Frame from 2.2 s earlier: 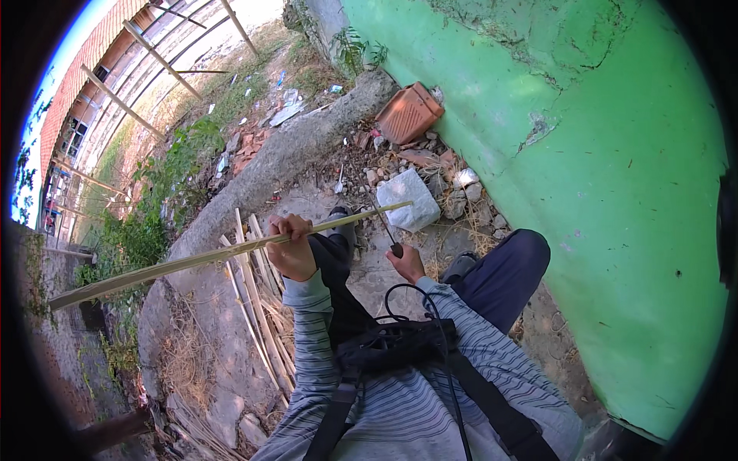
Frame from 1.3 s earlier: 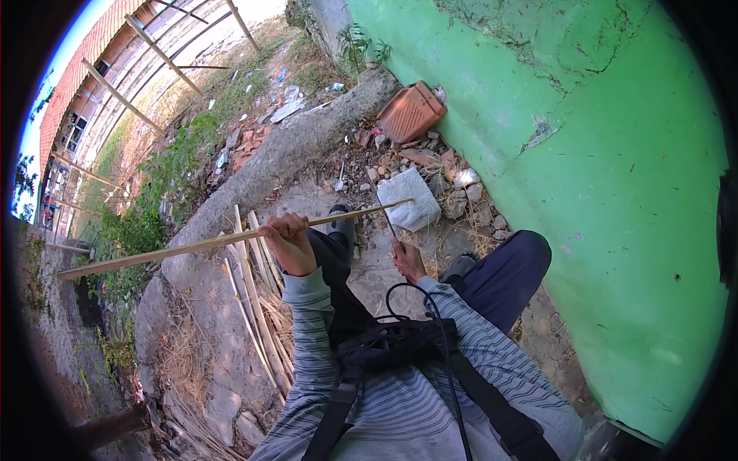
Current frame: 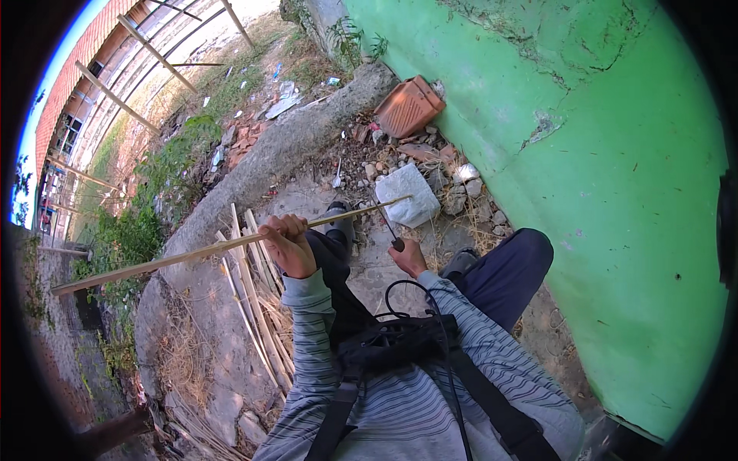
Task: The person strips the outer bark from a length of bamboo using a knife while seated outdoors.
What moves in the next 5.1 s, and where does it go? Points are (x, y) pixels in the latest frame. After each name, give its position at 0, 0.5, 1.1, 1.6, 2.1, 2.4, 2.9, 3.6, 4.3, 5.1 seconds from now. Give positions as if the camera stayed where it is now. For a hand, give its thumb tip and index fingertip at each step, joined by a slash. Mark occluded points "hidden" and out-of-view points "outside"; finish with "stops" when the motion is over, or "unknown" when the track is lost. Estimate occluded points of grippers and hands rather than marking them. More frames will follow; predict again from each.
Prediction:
long bamboo strip: (235, 243) (234, 243) (234, 242) (232, 261) (232, 259) (232, 256) (232, 258) (232, 263) (235, 265) (232, 255)
knife with dark handle: (387, 224) (398, 216) (414, 210) (384, 222) (384, 212) (397, 213) (396, 217) (400, 220) (399, 212) (394, 213)
left hand: (258, 230)/(282, 236) (257, 229)/(281, 237) (259, 225)/(282, 236) (271, 230)/(287, 252) (274, 225)/(285, 250) (274, 224)/(285, 249) (277, 225)/(286, 249) (277, 227)/(285, 251) (281, 228)/(288, 252) (277, 221)/(286, 246)
right hand: (390, 247)/(397, 250) (402, 244)/(408, 247) (419, 247)/(424, 252) (392, 246)/(399, 245) (396, 247)/(402, 249) (403, 247)/(408, 248) (388, 249)/(393, 252) (394, 250)/(398, 254) (409, 245)/(413, 248) (404, 251)/(408, 249)

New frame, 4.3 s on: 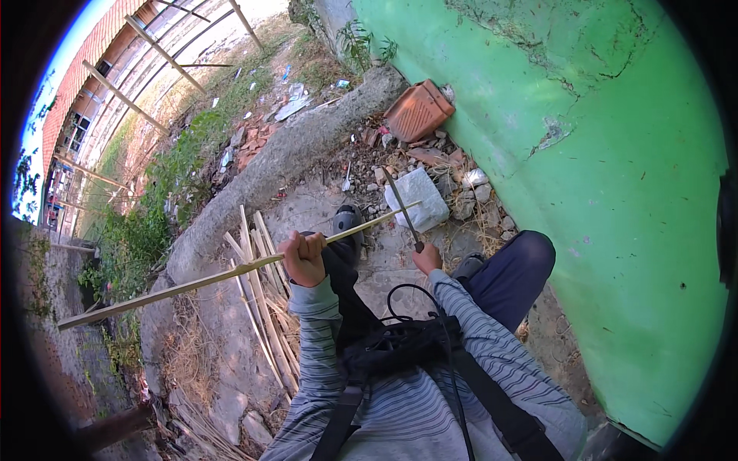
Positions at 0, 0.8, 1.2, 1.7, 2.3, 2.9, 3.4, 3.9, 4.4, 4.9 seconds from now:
long bamboo strip: (243, 269) (240, 259) (234, 241) (489, 120) (340, 90) (250, 119) (247, 125) (238, 131) (242, 127) (236, 132)
knife with dark handle: (407, 217) (402, 217) (408, 221) (406, 234) (399, 232) (403, 226) (395, 223) (404, 230) (394, 221) (406, 229)
left hand: (290, 233)/(296, 257) (286, 226)/(294, 251) (280, 220)/(292, 235) (372, 209)/(335, 148) (382, 172)/(379, 173) (348, 150)/(349, 156) (323, 154)/(339, 179) (318, 159)/(336, 184) (326, 155)/(341, 181) (322, 160)/(338, 185)
right hand: (417, 250)/(421, 253) (412, 256)/(416, 254) (406, 254)/(411, 258) (402, 256)/(406, 258) (400, 257)/(405, 263) (406, 254)/(412, 259) (400, 258)/(406, 259) stops

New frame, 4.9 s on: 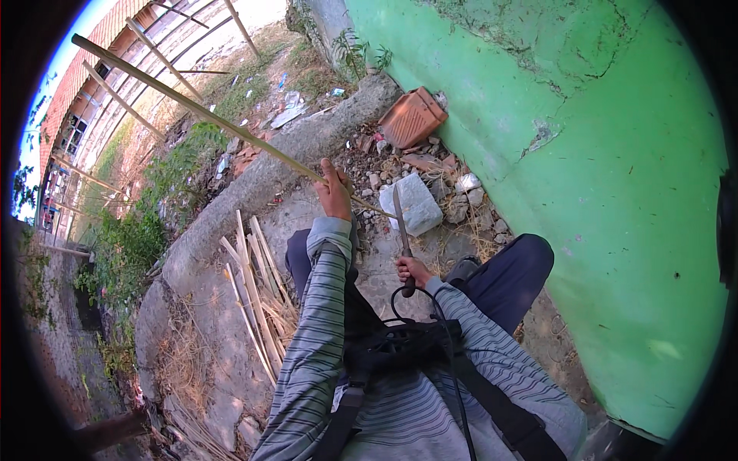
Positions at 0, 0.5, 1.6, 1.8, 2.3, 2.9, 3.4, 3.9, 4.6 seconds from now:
long bamboo strip: (240, 133) (237, 144) (235, 143) (236, 145) (236, 147) (235, 145) (237, 141) (248, 131) (235, 135)
right hand: (397, 261)/(401, 264) (407, 271)/(411, 274) (398, 270)/(400, 270) (395, 269)/(399, 272) (402, 274)/(403, 276) (397, 269)/(400, 276) (407, 248)/(409, 268) stops

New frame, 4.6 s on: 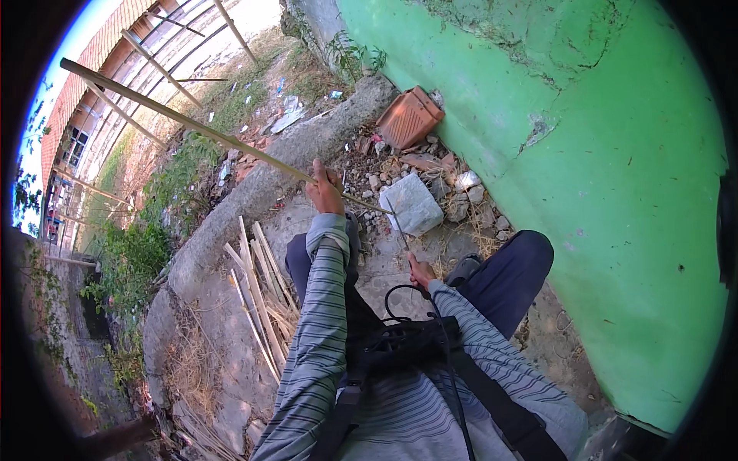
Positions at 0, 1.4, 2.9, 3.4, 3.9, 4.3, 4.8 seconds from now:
long bamboo strip: (233, 142) (236, 154) (234, 170) (225, 213) (224, 224) (223, 232) (224, 236)
knife with dark handle: (402, 236) (412, 236) (401, 229) (393, 225) (399, 228) (400, 228) (393, 222)
left hand: (313, 160)/(327, 183) (322, 162)/(335, 184) (322, 172)/(326, 175) (317, 185)/(333, 208) (324, 188)/(334, 214) (331, 189)/(337, 215) (338, 190)/(342, 215)
right hand: (411, 251)/(412, 272) (414, 244)/(411, 265) (397, 256)/(404, 264) stops

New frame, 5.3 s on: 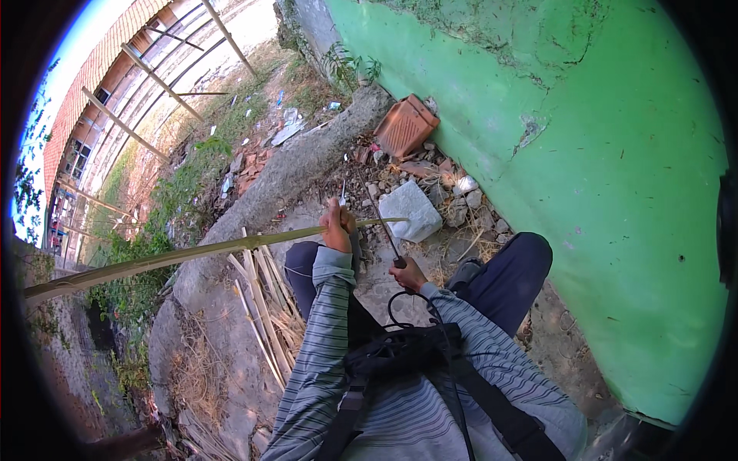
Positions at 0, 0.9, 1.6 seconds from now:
long bamboo strip: (225, 247) (235, 234) (231, 235)
knife with dark handle: (385, 229) (398, 236) (402, 234)
left hand: (331, 199)/(337, 223) (317, 199)/(320, 204) (333, 200)/(345, 214)

